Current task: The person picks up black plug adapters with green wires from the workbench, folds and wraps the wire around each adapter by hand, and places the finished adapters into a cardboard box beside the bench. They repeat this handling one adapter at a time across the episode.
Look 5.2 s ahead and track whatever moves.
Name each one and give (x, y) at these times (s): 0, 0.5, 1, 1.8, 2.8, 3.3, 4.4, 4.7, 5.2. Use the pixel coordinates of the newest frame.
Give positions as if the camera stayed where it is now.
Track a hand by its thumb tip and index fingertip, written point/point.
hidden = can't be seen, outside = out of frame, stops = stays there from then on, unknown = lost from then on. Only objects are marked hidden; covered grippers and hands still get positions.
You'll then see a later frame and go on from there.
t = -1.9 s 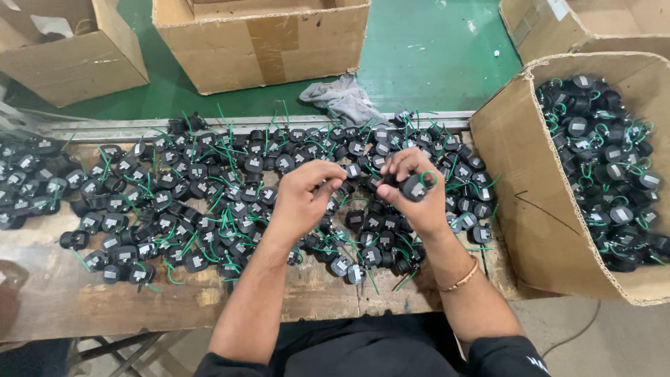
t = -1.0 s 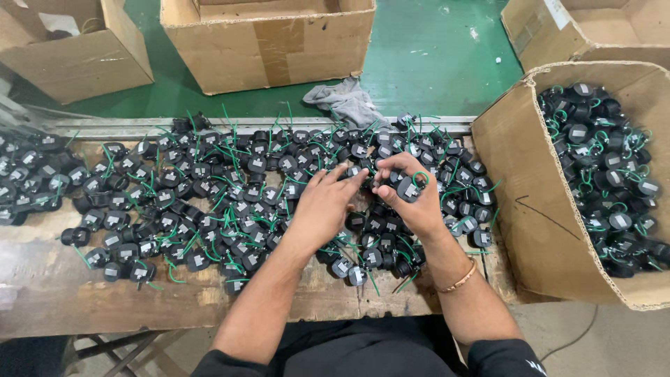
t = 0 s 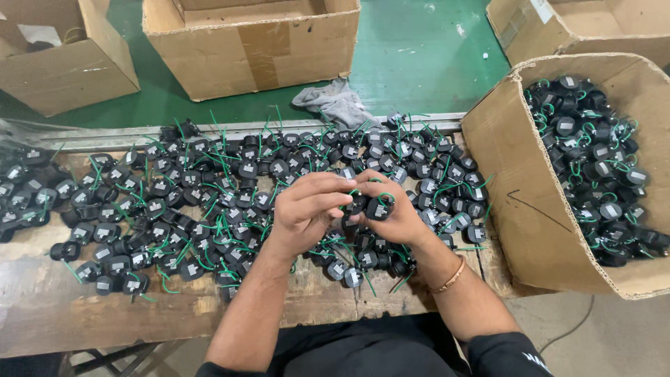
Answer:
black adapter with green wire: (379, 207) (431, 193) hidden hidden hidden hidden hidden hidden hidden
black adapter with green wire: (356, 203) (406, 184) hidden hidden hidden hidden hidden hidden hidden
black adapter with green wire: hidden hidden hidden (365, 211) (396, 172) (386, 187) hidden hidden hidden
black adapter with green wire: hidden hidden hidden hidden (346, 224) (325, 177) (356, 222) (360, 207) (353, 209)
left hand: (347, 210)/(345, 199) (349, 201)/(342, 188) (341, 215)/(352, 202) (352, 203)/(357, 194) (350, 234)/(341, 219) (328, 180)/(318, 168) (344, 193)/(353, 185) (345, 207)/(347, 198) (348, 195)/(341, 185)
right hand: (350, 223)/(348, 194) (393, 204)/(395, 177) (603, 155)/(608, 105) (355, 225)/(349, 203) (381, 179)/(380, 152) (366, 198)/(363, 164) (352, 243)/(348, 223) (353, 227)/(356, 204) (349, 228)/(351, 203)

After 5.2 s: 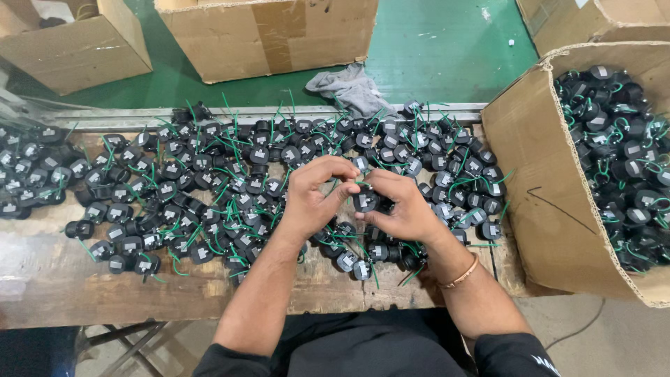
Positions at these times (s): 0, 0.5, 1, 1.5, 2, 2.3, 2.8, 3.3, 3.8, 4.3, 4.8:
black adapter with green wire: (364, 199) (361, 198) (377, 187) (374, 188) (378, 179) hidden hidden hidden hidden hidden hidden
black adapter with green wire: hidden hidden hidden hidden (349, 168) (361, 203) (375, 196) (392, 183) (402, 184) (387, 195) (395, 194)
black adapter with green wire: hidden hidden hidden hidden hidden hidden hidden hidden (332, 171) (365, 192) (369, 186)
left hand: (360, 185)/(353, 175) (359, 187)/(349, 182) (331, 178)/(319, 162) (318, 177)/(318, 174) (333, 167)/(336, 160) (359, 185)/(362, 177) (371, 198)/(361, 187) (333, 187)/(323, 177) (330, 169)/(332, 162) (357, 187)/(363, 176) (350, 177)/(341, 173)
right hand: (359, 218)/(362, 193) (357, 213)/(360, 190) (364, 198)/(367, 180) (362, 200)/(364, 181) (365, 190)/(361, 159) (355, 223)/(350, 182) (361, 209)/(358, 187) (365, 198)/(375, 182) (372, 198)/(382, 180) (359, 210)/(365, 184) (364, 204)/(372, 175)

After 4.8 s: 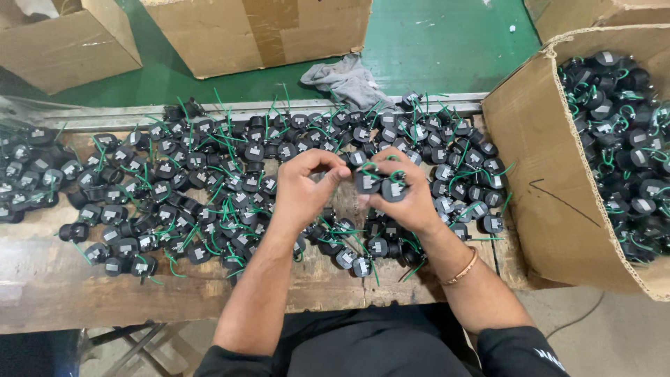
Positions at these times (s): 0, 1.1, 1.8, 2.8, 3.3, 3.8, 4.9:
black adapter with green wire: hidden hidden hidden (311, 152) (350, 199) (364, 186) (377, 183)
left hand: (348, 171)/(339, 168) (353, 174)/(355, 165) (350, 179)/(338, 174) (319, 167)/(322, 160) (345, 169)/(351, 162) (363, 177)/(343, 174) (339, 168)/(346, 153)
right hand: (363, 199)/(370, 170) (372, 196)/(370, 158) (370, 199)/(369, 163) (666, 49)/outside (352, 214)/(342, 168) (353, 197)/(357, 167) (360, 200)/(356, 156)

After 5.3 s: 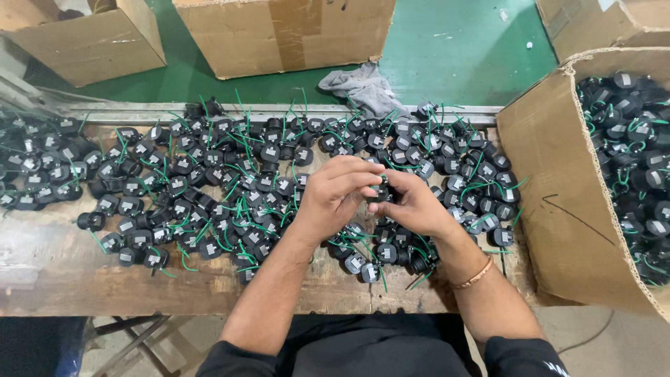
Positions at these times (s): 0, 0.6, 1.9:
black adapter with green wire: (379, 192) (392, 179) hidden
left hand: (370, 190)/(373, 180) (340, 176)/(352, 164) (361, 182)/(355, 176)
right hand: (369, 211)/(365, 190) (379, 193)/(374, 165) (352, 242)/(350, 209)

